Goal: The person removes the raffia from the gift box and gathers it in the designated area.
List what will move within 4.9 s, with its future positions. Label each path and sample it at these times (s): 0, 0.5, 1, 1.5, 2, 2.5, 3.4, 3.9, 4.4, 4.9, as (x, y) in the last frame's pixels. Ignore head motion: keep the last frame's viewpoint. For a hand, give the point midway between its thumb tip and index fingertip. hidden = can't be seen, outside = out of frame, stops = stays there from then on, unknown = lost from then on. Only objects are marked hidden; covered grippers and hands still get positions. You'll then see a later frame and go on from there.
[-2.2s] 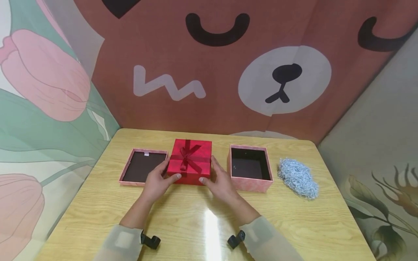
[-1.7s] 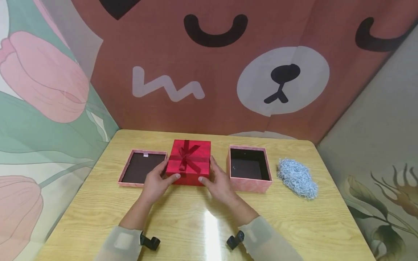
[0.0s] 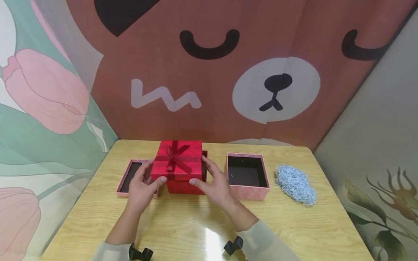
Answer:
red gift box lid with ribbon bow: (178, 160) (173, 160) (169, 161) (162, 159) (158, 162) (154, 170) (140, 190) (137, 201) (133, 210) (129, 219)
left hand: (161, 168) (155, 170) (151, 173) (144, 174) (135, 177) (126, 183) (113, 195) (111, 201) (107, 208) (104, 215)
right hand: (198, 168) (193, 173) (192, 172) (188, 175) (181, 181) (174, 187) (162, 207) (157, 216) (151, 226) (148, 234)

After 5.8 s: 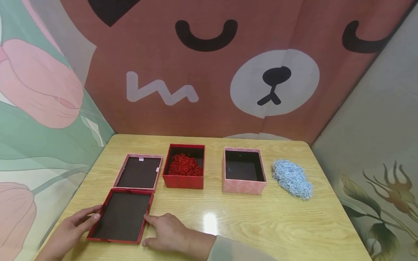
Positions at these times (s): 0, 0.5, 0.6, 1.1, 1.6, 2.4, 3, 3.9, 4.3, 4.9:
bunch of red raffia: (184, 165) (184, 165) (184, 165) (184, 165) (184, 165) (184, 165) (184, 165) (184, 165) (184, 165) (168, 155)
left hand: (101, 211) (102, 206) (102, 204) (112, 196) (127, 185) (153, 174) (165, 168) (170, 168) stops
right hand: (143, 230) (147, 221) (148, 219) (155, 208) (163, 198) (175, 180) (178, 166) (176, 159) stops

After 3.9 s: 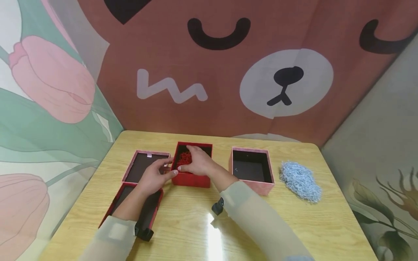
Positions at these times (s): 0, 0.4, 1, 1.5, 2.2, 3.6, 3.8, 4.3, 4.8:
bunch of red raffia: (185, 159) (185, 159) (181, 155) (181, 165) (179, 163) (181, 161) (179, 160) (189, 156) (201, 154)
right hand: (184, 157) (184, 157) (181, 156) (176, 159) (174, 169) (177, 170) (177, 167) (182, 156) (192, 151)

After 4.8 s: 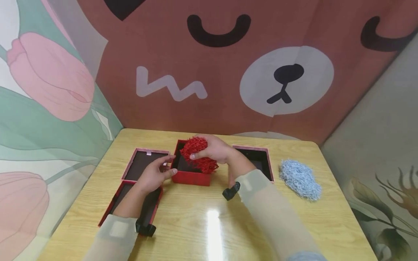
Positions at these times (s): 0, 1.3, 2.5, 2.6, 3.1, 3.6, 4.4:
bunch of red raffia: (199, 154) (235, 163) (273, 179) (275, 181) (289, 192) (293, 201) (291, 206)
right hand: (191, 149) (229, 156) (267, 172) (270, 174) (284, 182) (288, 190) (284, 196)

